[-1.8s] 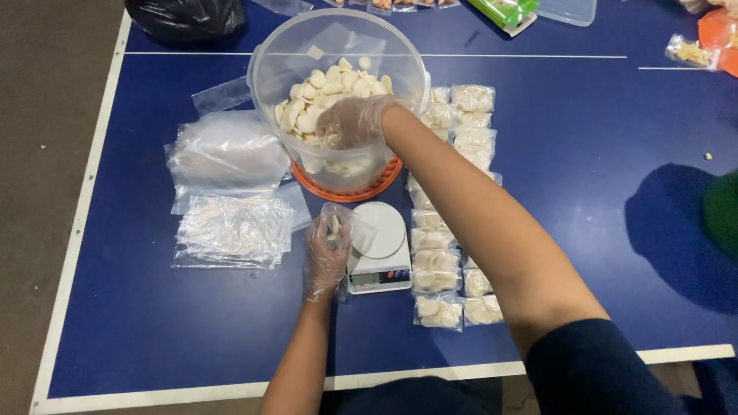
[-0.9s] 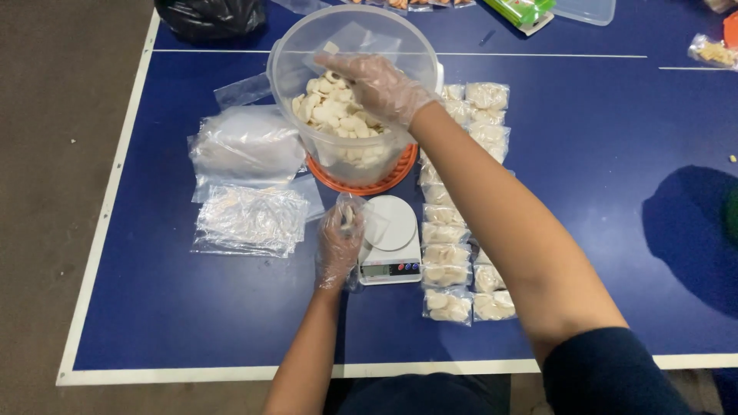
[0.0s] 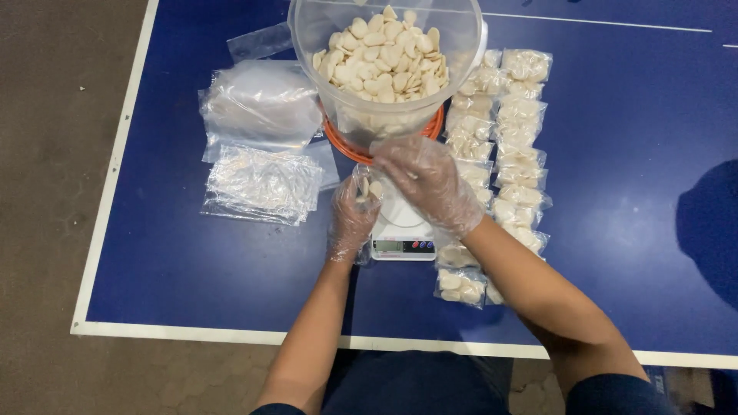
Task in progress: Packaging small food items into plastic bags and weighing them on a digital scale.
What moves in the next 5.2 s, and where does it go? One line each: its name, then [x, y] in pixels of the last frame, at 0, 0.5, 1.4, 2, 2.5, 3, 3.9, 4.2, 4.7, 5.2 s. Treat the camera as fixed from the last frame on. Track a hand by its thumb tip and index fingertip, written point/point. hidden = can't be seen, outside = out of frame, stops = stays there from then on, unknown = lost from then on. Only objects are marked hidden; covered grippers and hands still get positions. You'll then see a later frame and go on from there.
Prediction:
right hand: [373, 158]/[372, 153] [391, 93]/[375, 45] [394, 76]/[396, 72] [421, 59]/[403, 48] [384, 178]/[367, 171] [357, 179]/[336, 139] [385, 104]/[368, 87] [389, 99]/[379, 90] [394, 78]/[394, 80] [386, 87]/[384, 80]

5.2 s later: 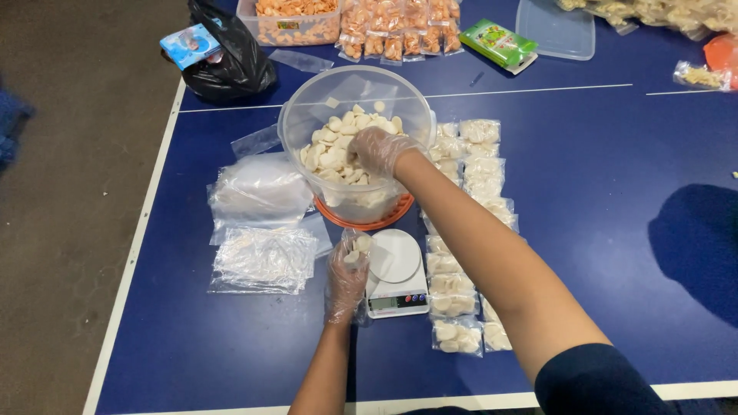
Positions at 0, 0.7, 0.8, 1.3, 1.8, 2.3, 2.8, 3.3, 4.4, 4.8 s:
right hand: [361, 162]/[360, 157] [345, 200]/[325, 190] [351, 235]/[335, 227] [345, 229]/[321, 216] [359, 240]/[353, 240] [363, 153]/[353, 143] [368, 172]/[368, 159] [350, 163]/[357, 154] [373, 171]/[371, 161] [362, 165]/[367, 163]

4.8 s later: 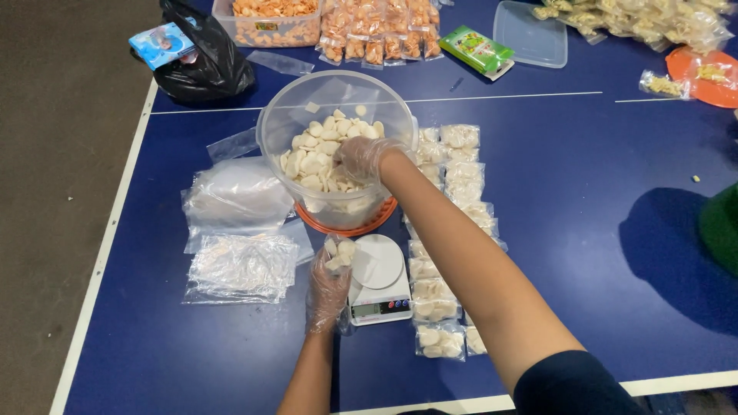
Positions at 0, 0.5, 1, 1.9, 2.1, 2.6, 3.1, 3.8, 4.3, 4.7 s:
right hand: [343, 171]/[348, 169] [334, 179]/[349, 175] [350, 183]/[361, 175] [337, 182]/[341, 167] [347, 186]/[352, 176] [323, 225]/[316, 214] [344, 253]/[339, 242] [340, 254]/[332, 244] [325, 238]/[311, 238] [342, 189]/[330, 165]

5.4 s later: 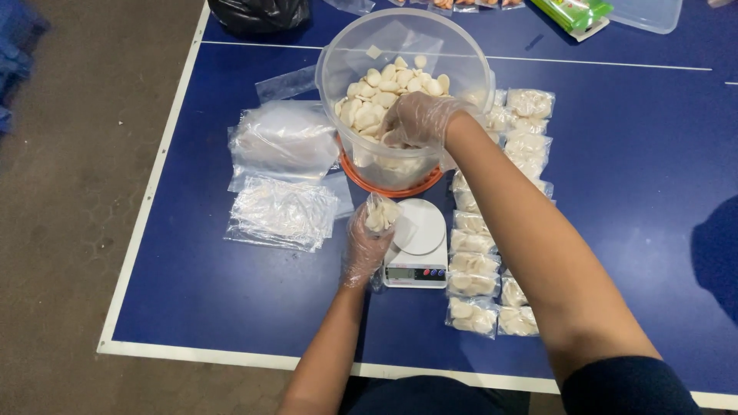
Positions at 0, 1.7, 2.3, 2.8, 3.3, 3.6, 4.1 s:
round white crackers: hidden hidden hidden [373, 66] [385, 201] hidden hidden
right hand: [384, 143]/[382, 135] [387, 133]/[375, 138] [376, 110]/[387, 120] [371, 94]/[373, 83] [384, 217]/[382, 210] [388, 206]/[376, 187] [382, 200]/[369, 174]

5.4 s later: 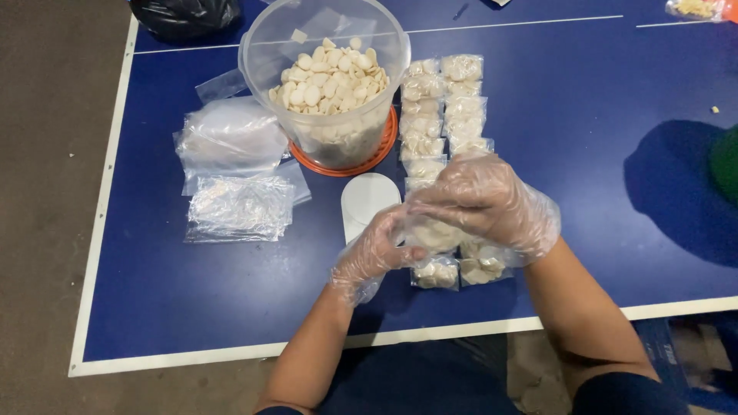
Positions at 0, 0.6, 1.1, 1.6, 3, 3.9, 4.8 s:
small clear plastic bag of white crackers: [431, 231] [408, 176] [409, 229] [385, 295] [395, 270] [417, 263] [373, 199]
left hand: [439, 264]/[445, 211] [417, 183]/[425, 171] [415, 246]/[409, 205] [377, 296]/[375, 294] [396, 269]/[404, 256] [399, 276]/[407, 257] [361, 198]/[350, 189]
right hand: [414, 207]/[402, 198] [435, 208]/[435, 157] [405, 252]/[391, 220] [382, 316]/[366, 290] [425, 236]/[417, 204] [422, 245]/[397, 240] [542, 195]/[536, 197]

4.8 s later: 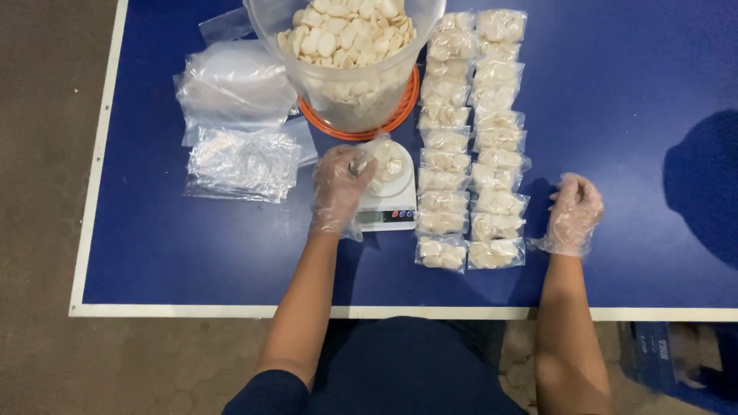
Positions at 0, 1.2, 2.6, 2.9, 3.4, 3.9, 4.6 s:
small clear plastic bag of white crackers: [386, 164] [383, 167] [382, 166] [377, 175] [408, 185] [443, 198] [440, 202]
left hand: [373, 162]/[362, 151] [365, 169]/[357, 154] [386, 182]/[373, 160] [372, 185]/[370, 167] [399, 191]/[395, 191] [404, 192]/[424, 189] [428, 197]/[432, 196]
right hand: [571, 177]/[564, 179] [576, 184]/[565, 185] [566, 183]/[561, 185] [567, 179]/[562, 181] [561, 171]/[527, 165] [455, 193]/[455, 167] [443, 183]/[448, 182]

